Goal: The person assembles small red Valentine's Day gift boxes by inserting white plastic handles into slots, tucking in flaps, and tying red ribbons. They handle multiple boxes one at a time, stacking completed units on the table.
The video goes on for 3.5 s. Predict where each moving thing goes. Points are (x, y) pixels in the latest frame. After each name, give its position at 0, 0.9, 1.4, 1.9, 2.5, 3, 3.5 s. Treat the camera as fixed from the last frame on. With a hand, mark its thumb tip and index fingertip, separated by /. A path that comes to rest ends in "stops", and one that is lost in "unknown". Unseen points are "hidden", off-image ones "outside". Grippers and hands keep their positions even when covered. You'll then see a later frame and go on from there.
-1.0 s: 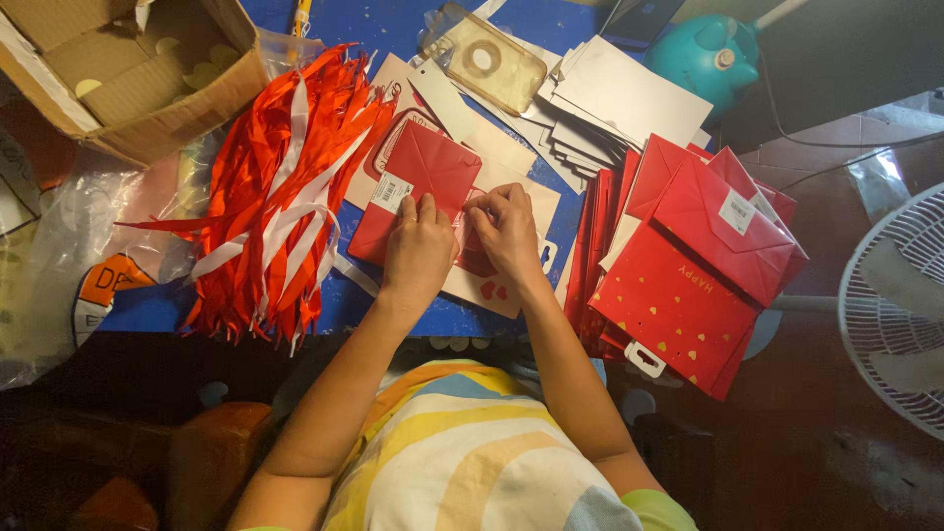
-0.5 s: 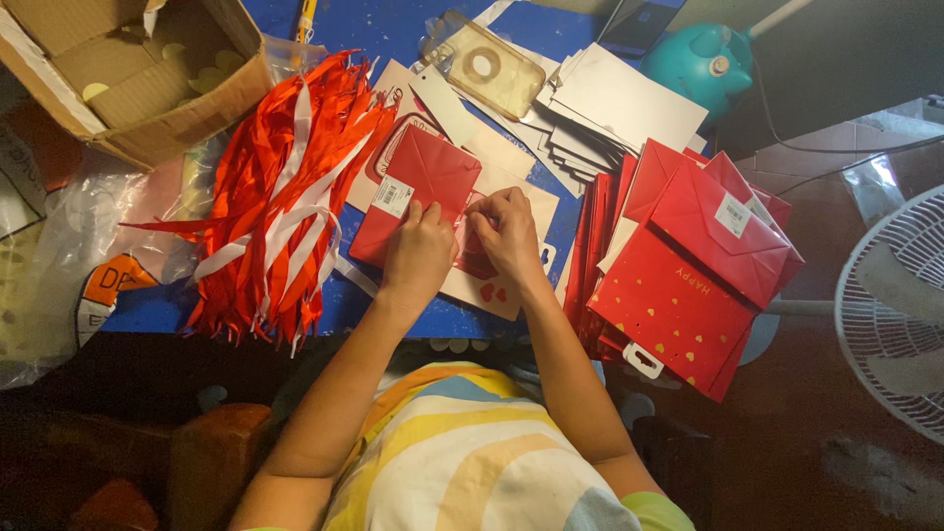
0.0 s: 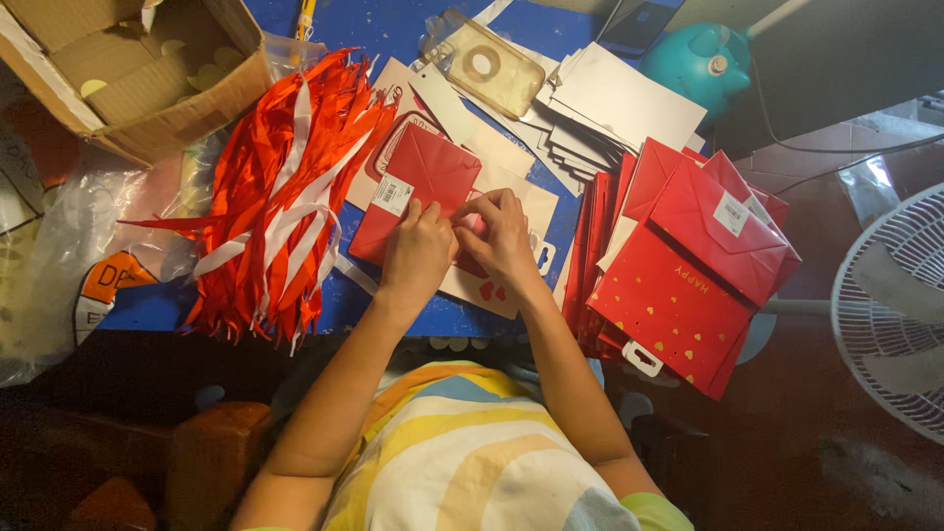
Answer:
small piece of clear tape: hidden hidden hidden (431, 242) (419, 313) (410, 311) (420, 323)
left hand: (449, 229)/(440, 229) (450, 232)/(441, 229) (449, 238)/(443, 228) (406, 252)/(408, 242) (408, 311)/(413, 313) (398, 311)/(402, 311) (414, 322)/(413, 323)
right hand: (458, 233)/(460, 218) (459, 212)/(463, 209) (463, 206)/(469, 205) (451, 238)/(461, 232) (416, 318)/(434, 297) (418, 313)/(421, 296) (427, 334)/(432, 313)

